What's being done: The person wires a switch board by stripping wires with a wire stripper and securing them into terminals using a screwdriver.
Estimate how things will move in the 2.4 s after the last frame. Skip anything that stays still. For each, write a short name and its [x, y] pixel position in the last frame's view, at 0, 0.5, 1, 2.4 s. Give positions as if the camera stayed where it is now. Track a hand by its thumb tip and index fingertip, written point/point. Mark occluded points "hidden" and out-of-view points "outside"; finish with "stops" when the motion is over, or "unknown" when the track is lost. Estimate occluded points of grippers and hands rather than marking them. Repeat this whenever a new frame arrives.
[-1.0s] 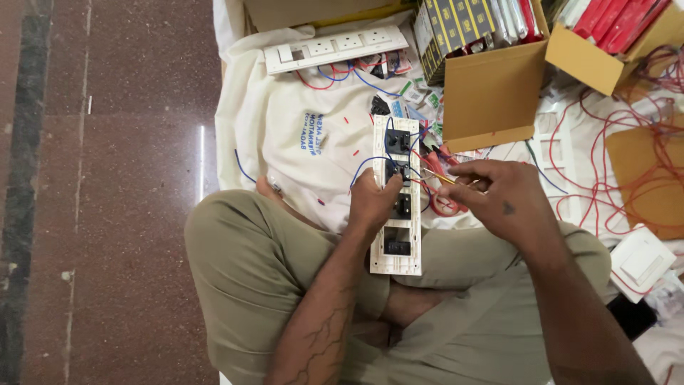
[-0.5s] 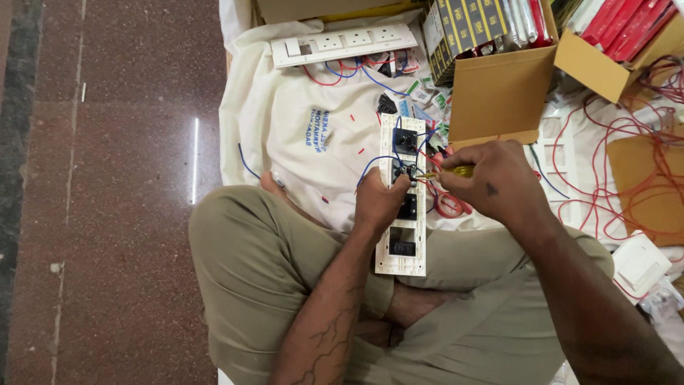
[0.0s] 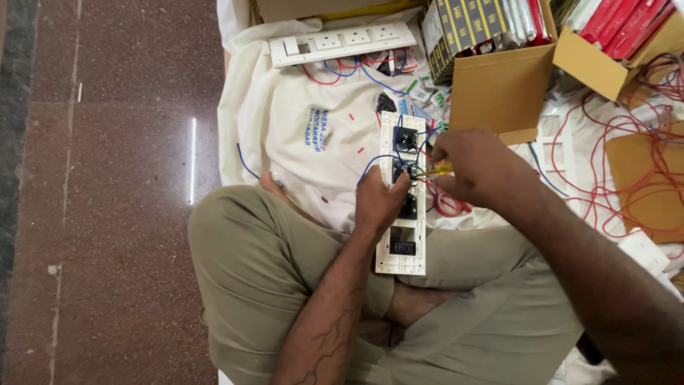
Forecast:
left hand: [407, 174]/[397, 175] [409, 175]/[397, 174] [419, 183]/[392, 177] [428, 186]/[398, 179]
right hand: [435, 182]/[441, 155] [441, 179]/[442, 164] [434, 188]/[439, 164] [437, 173]/[460, 171]

